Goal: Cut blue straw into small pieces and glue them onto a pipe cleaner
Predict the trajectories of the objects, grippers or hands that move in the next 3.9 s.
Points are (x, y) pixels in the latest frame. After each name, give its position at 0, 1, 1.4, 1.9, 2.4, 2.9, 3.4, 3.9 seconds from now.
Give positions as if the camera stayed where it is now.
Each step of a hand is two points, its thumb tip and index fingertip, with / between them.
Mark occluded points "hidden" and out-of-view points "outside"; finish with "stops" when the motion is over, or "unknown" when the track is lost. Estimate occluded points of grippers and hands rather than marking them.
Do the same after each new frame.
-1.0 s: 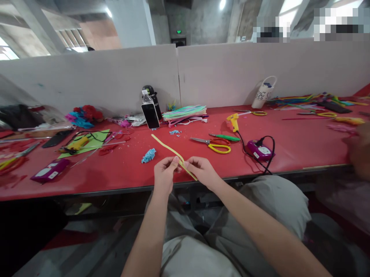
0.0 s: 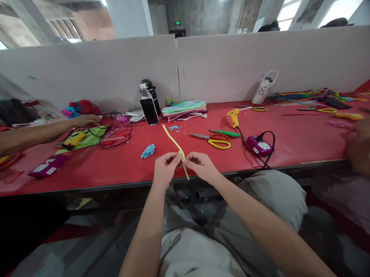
yellow pipe cleaner: (182, 155) (190, 159) (191, 160) (192, 160) (186, 154) (198, 162) (186, 153) (193, 163)
left hand: (182, 156)/(183, 156) (189, 163)/(191, 162) (190, 165)/(191, 170) (191, 164)/(191, 171) (185, 157)/(188, 158) (193, 169)/(193, 176) (184, 156)/(186, 159) (190, 165)/(194, 168)
right hand: (184, 161)/(186, 165) (194, 154)/(192, 154) (194, 156)/(192, 155) (192, 154)/(196, 159) (190, 153)/(196, 160) (191, 163)/(197, 169) (192, 155)/(193, 158) (192, 164)/(194, 167)

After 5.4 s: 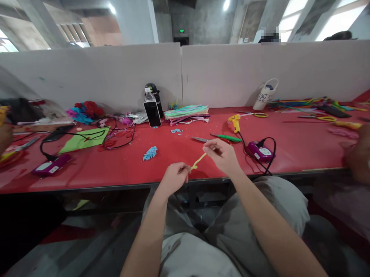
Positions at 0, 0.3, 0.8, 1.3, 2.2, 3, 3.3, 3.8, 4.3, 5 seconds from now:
yellow pipe cleaner: (195, 165) (182, 159) (189, 161) (193, 166) (190, 158) (189, 157) (188, 161) (191, 166) (193, 169) (192, 169)
left hand: (191, 167)/(189, 176) (178, 158)/(178, 165) (184, 161)/(184, 169) (189, 165)/(192, 170) (190, 163)/(188, 169) (190, 161)/(190, 167) (191, 163)/(189, 170) (194, 169)/(190, 177) (195, 174)/(191, 181) (195, 173)/(193, 179)
right hand: (204, 151)/(204, 150) (199, 170)/(199, 167) (207, 152)/(203, 152) (196, 166)/(198, 171) (198, 161)/(196, 161) (194, 167)/(196, 171) (195, 169)/(197, 174) (196, 168)/(196, 171) (197, 170)/(193, 167) (196, 169)/(199, 171)

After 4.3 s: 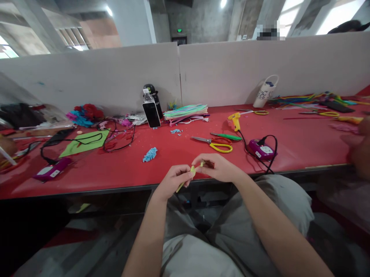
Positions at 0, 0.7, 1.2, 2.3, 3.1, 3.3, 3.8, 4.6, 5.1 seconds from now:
yellow pipe cleaner: (193, 169) (192, 169) (195, 172) (191, 163) (194, 164) (192, 166) (190, 162) (195, 158) (199, 159)
left hand: (195, 174)/(191, 181) (195, 173)/(194, 179) (196, 175)/(195, 184) (192, 165)/(189, 174) (194, 167)/(195, 173) (194, 168)/(194, 176) (189, 163)/(187, 172) (195, 163)/(194, 170) (197, 163)/(198, 171)
right hand: (197, 171)/(193, 168) (196, 169)/(199, 171) (197, 169)/(202, 172) (192, 163)/(195, 166) (196, 164)/(197, 167) (196, 166)/(196, 169) (199, 162)/(195, 161) (197, 152)/(199, 159) (207, 142)/(207, 147)

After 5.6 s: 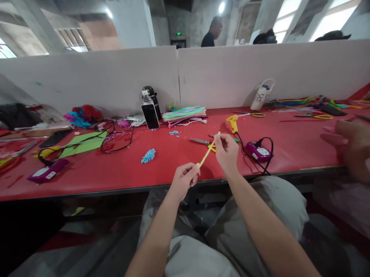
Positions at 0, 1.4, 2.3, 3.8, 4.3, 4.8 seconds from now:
yellow pipe cleaner: (200, 163) (195, 158) (195, 164) (187, 161) (193, 170) (183, 163)
left hand: (199, 166)/(198, 175) (190, 168)/(187, 177) (193, 176)/(189, 185) (186, 164)/(187, 171) (192, 173)/(190, 183) (184, 164)/(183, 173)
right hand: (216, 136)/(214, 140) (190, 164)/(190, 168) (189, 167)/(191, 169) (191, 160)/(189, 168) (189, 162)/(192, 163) (189, 166)/(190, 172)

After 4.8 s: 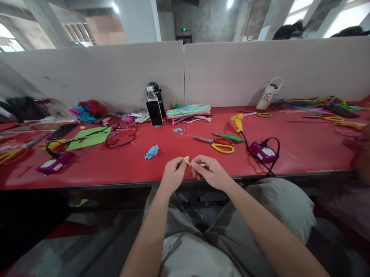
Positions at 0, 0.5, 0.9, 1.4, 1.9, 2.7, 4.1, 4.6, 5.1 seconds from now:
yellow pipe cleaner: (187, 160) (196, 172) (193, 166) (190, 161) (195, 165) (195, 162) (200, 177) (197, 163) (190, 156)
left hand: (188, 161)/(187, 170) (196, 173)/(192, 183) (191, 169)/(190, 177) (190, 162)/(189, 171) (191, 175)/(192, 180) (192, 168)/(193, 174) (197, 176)/(192, 185) (194, 161)/(195, 171) (187, 155)/(189, 164)
right hand: (193, 164)/(194, 169) (191, 165)/(193, 167) (193, 168)/(191, 168) (194, 162)/(196, 163) (194, 168)/(191, 168) (198, 159)/(198, 158) (195, 174)/(196, 176) (199, 160)/(199, 162) (193, 163)/(192, 164)

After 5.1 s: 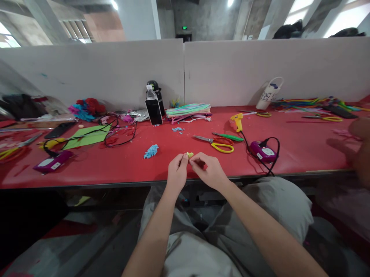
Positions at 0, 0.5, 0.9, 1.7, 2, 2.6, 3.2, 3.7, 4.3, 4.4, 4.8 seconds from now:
left hand: (187, 155)/(189, 163) (190, 160)/(194, 163) (190, 160)/(191, 169) (191, 162)/(189, 172) (187, 158)/(194, 168) (190, 160)/(193, 165) (193, 163)/(194, 168) (193, 163)/(192, 160) (192, 162)/(192, 166) stops

